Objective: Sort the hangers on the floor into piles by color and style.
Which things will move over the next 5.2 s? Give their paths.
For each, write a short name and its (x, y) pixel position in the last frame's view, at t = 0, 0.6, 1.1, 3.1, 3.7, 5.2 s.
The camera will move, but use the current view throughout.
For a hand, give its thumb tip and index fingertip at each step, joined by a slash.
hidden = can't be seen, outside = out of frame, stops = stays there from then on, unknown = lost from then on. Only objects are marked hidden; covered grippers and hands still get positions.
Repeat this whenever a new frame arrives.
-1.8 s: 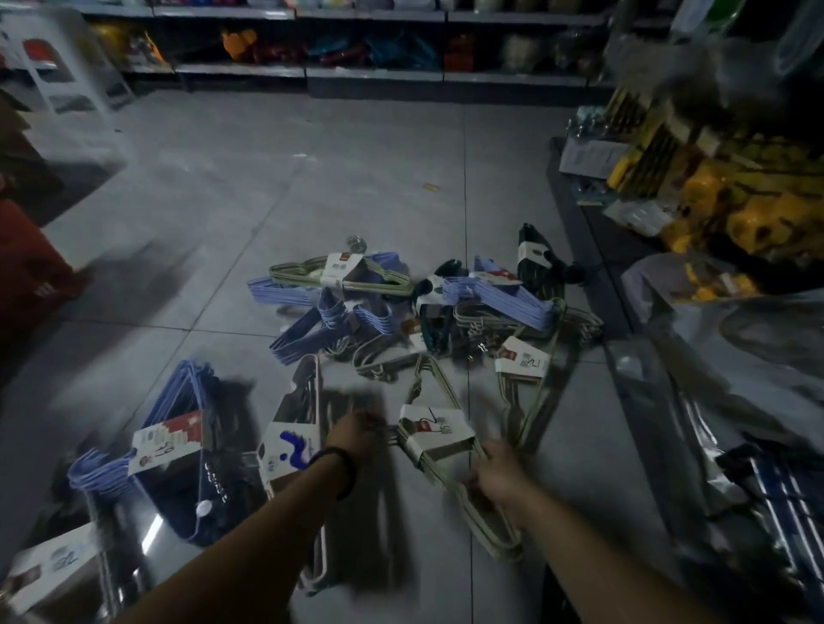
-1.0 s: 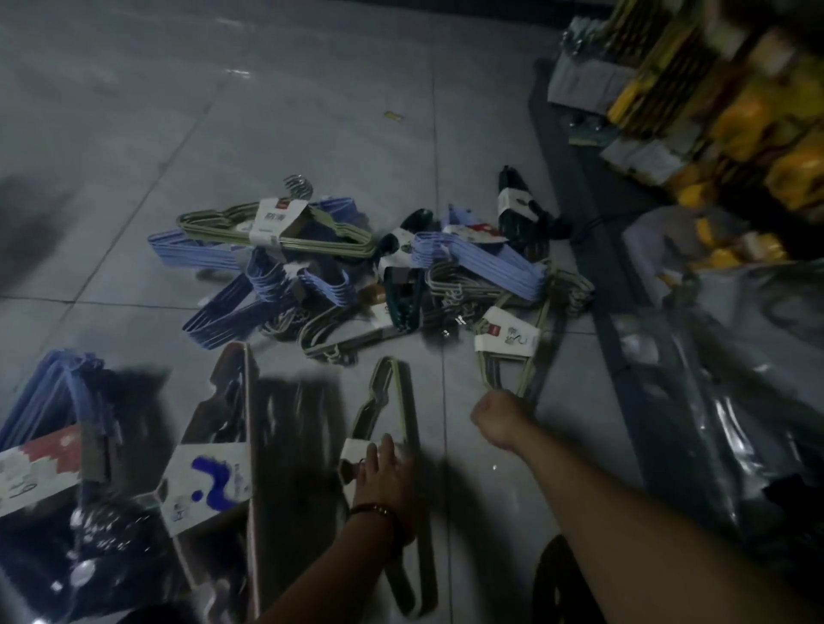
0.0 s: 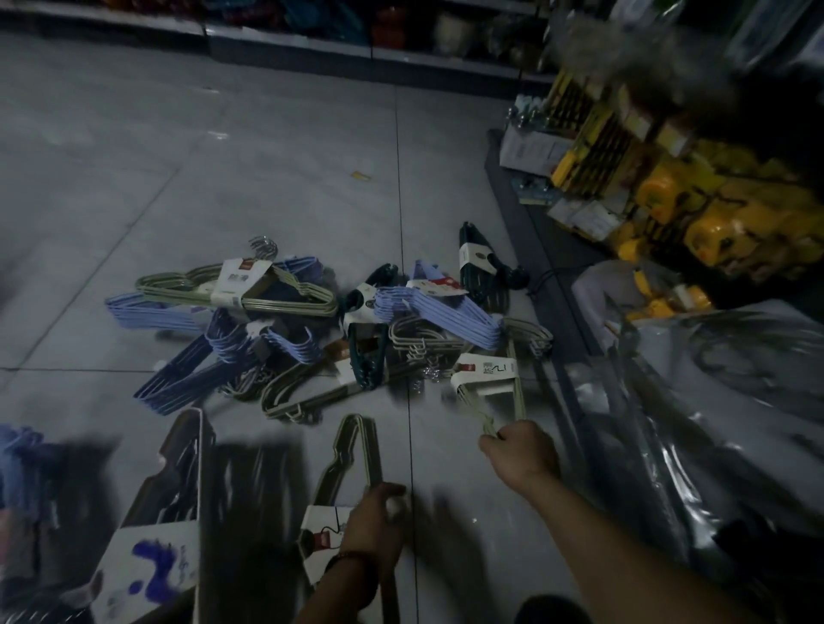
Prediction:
olive green hanger bundle: (491, 378) (508, 369) (358, 405) (361, 469) stops
olive green hanger bundle: (241, 288) (241, 288) (241, 288) (241, 288) (237, 287) (222, 420)
left hand: (401, 514)/(404, 491) (387, 476)/(394, 488) (208, 565)/(237, 565) (326, 425)/(318, 422) (294, 335)/(296, 324) (201, 502)/(215, 477)
right hand: (484, 440)/(501, 464) (557, 506)/(562, 506) outside (389, 406)/(399, 413) (316, 313)/(314, 292) (240, 519)/(252, 539)

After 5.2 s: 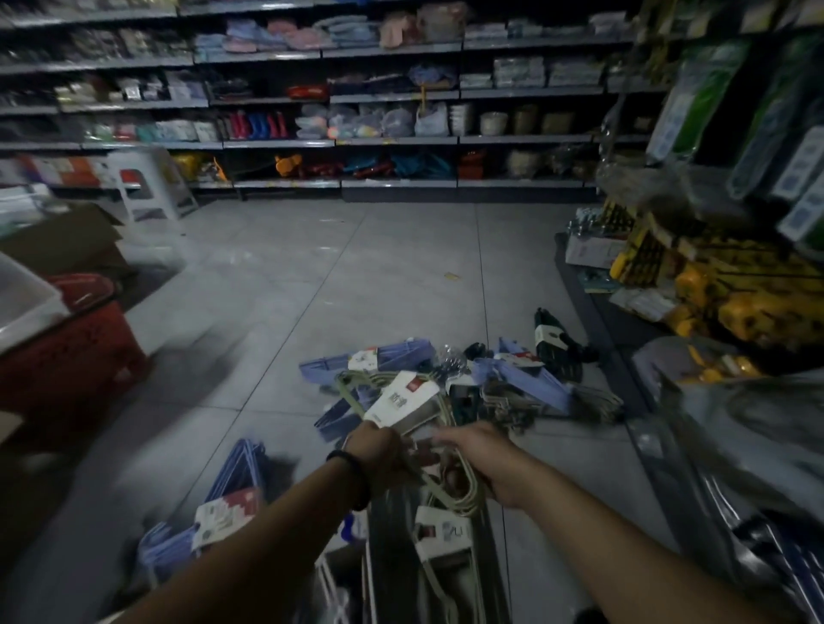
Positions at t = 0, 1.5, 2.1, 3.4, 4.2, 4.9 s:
olive green hanger bundle: (407, 412) (450, 522) (451, 531) stops
left hand: (402, 447)/(404, 439) (397, 516)/(387, 509) (414, 530)/(403, 528) (406, 402)/(403, 412) outside/(177, 14) outside
right hand: (431, 438)/(432, 455) (460, 494)/(464, 494) (462, 538)/(467, 523) (445, 380)/(445, 386) outside/(432, 0) outside

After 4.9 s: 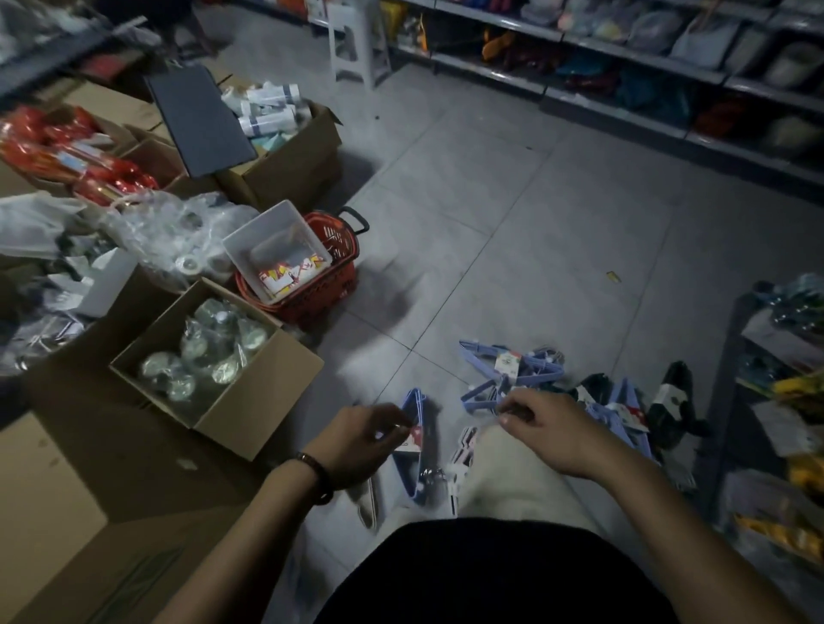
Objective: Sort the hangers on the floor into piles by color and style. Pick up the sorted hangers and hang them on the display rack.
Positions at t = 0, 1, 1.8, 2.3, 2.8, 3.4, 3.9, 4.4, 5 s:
blue hanger bundle with multicolored label: (509, 363) (509, 363) (509, 363) (509, 363) (509, 363) (504, 358) (474, 340) (426, 328) (420, 340)
left hand: (406, 425)/(414, 427) (434, 106)/(435, 115) (586, 81)/(583, 92) (579, 191)/(574, 192) (524, 321)/(524, 323) (516, 377)/(517, 381) (494, 359)/(490, 355) (431, 332)/(434, 336) (507, 386)/(511, 390)
right hand: (501, 417)/(498, 414) (480, 126)/(480, 135) (604, 90)/(601, 99) (541, 216)/(539, 216) (491, 321)/(488, 326) (469, 351)/(470, 353) (439, 348)/(418, 357) (412, 335)/(408, 338) (411, 344)/(405, 344)

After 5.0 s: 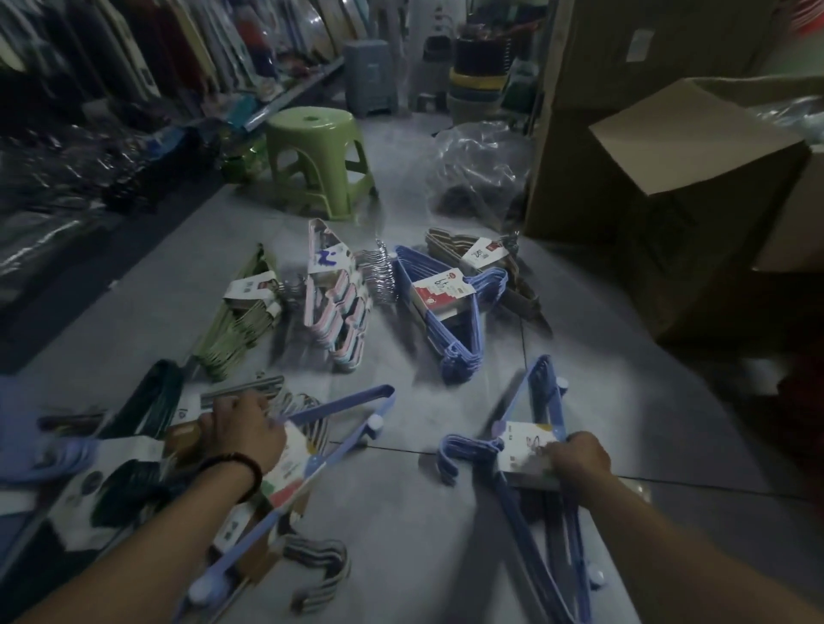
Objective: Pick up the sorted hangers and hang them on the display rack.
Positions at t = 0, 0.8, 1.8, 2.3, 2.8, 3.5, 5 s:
blue hanger bundle with multicolored label: (532, 459) (516, 465) (516, 465) hidden hidden hidden hidden
blue hanger bundle with multicolored label: (283, 463) (289, 452) (542, 445) (531, 450) (543, 442) stops
grey hanger bundle with brown label: (260, 547) (260, 547) (260, 547) (260, 547) (242, 504) (235, 506) (365, 500)
left hand: (277, 423)/(266, 422) (228, 467)/(227, 469) (450, 448)/(455, 426) (454, 462)/(439, 411) (337, 488)/(336, 458) (277, 573)/(264, 471) (288, 508)/(280, 519)
right hand: (544, 452)/(560, 456) (342, 485)/(356, 469) (568, 421)/(557, 447) (568, 457)/(557, 434) (415, 430)/(415, 420) (340, 544)/(342, 543) (378, 532)/(390, 499)

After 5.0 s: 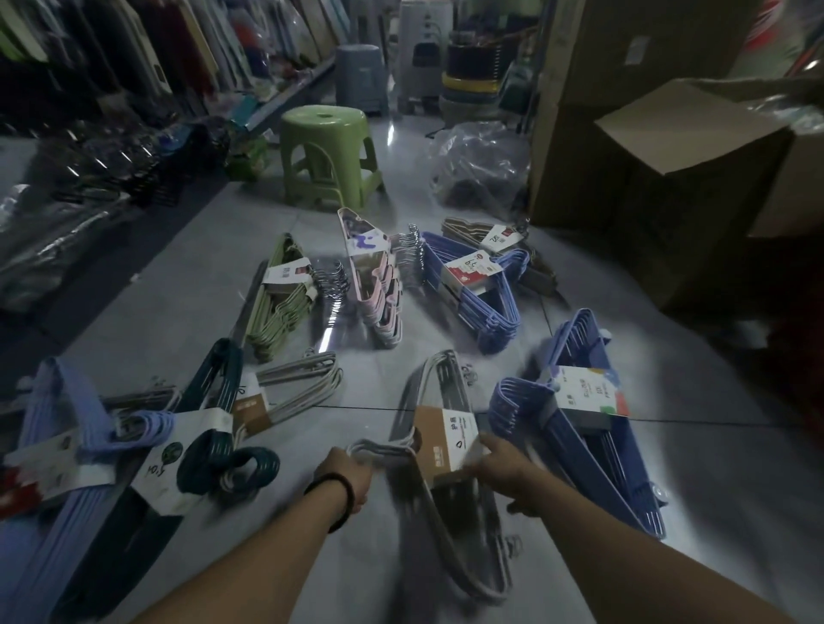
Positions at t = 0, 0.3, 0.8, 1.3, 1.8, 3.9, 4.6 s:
grey hanger bundle with brown label: (447, 444) (457, 446) (464, 441) stops
dark green hanger bundle: (182, 459) (182, 459) (182, 459) (193, 462) (226, 450) (335, 441) (326, 454)
grey hanger bundle with brown label: (250, 407) (250, 407) (250, 407) (250, 407) (250, 407) (222, 399) (290, 322)
left hand: (368, 462)/(360, 473) (360, 465)/(361, 448) (275, 462)/(287, 464) (191, 529)/(132, 476) (227, 476)/(215, 466) (213, 474)/(226, 462) (237, 375)/(261, 377)
right hand: (463, 470)/(466, 443) (478, 479)/(488, 472) (354, 452)/(373, 456) (245, 468)/(258, 462) (278, 367)/(273, 388) (343, 455)/(366, 429) (326, 396)/(343, 376)

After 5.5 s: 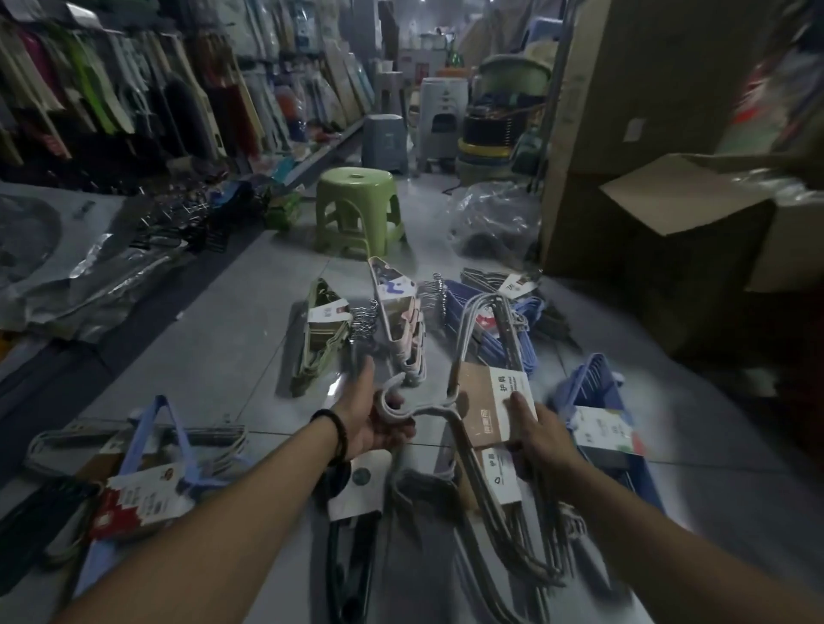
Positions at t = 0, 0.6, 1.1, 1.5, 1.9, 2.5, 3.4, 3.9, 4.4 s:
grey hanger bundle with brown label: (496, 405) (504, 403) (490, 435) (490, 473) stops
blue hanger bundle with red and white label: (142, 502) (142, 502) (142, 502) (142, 502) (142, 502) (166, 500) (347, 323) (505, 293) (495, 298)
left hand: (378, 357)/(405, 405) (423, 369)/(422, 367) (419, 476)/(419, 410) (425, 507)/(429, 463) (365, 476)/(362, 462) (153, 580)/(76, 518) (332, 382)/(292, 346) (509, 329)/(503, 323) (531, 401)/(489, 376)
right hand: (514, 394)/(506, 416) (566, 361)/(518, 411) (545, 500)/(502, 441) (512, 531)/(524, 461) (444, 460)/(459, 452) (225, 505)/(237, 487) (327, 359)/(337, 343) (516, 350)/(518, 344) (543, 322)/(544, 326)

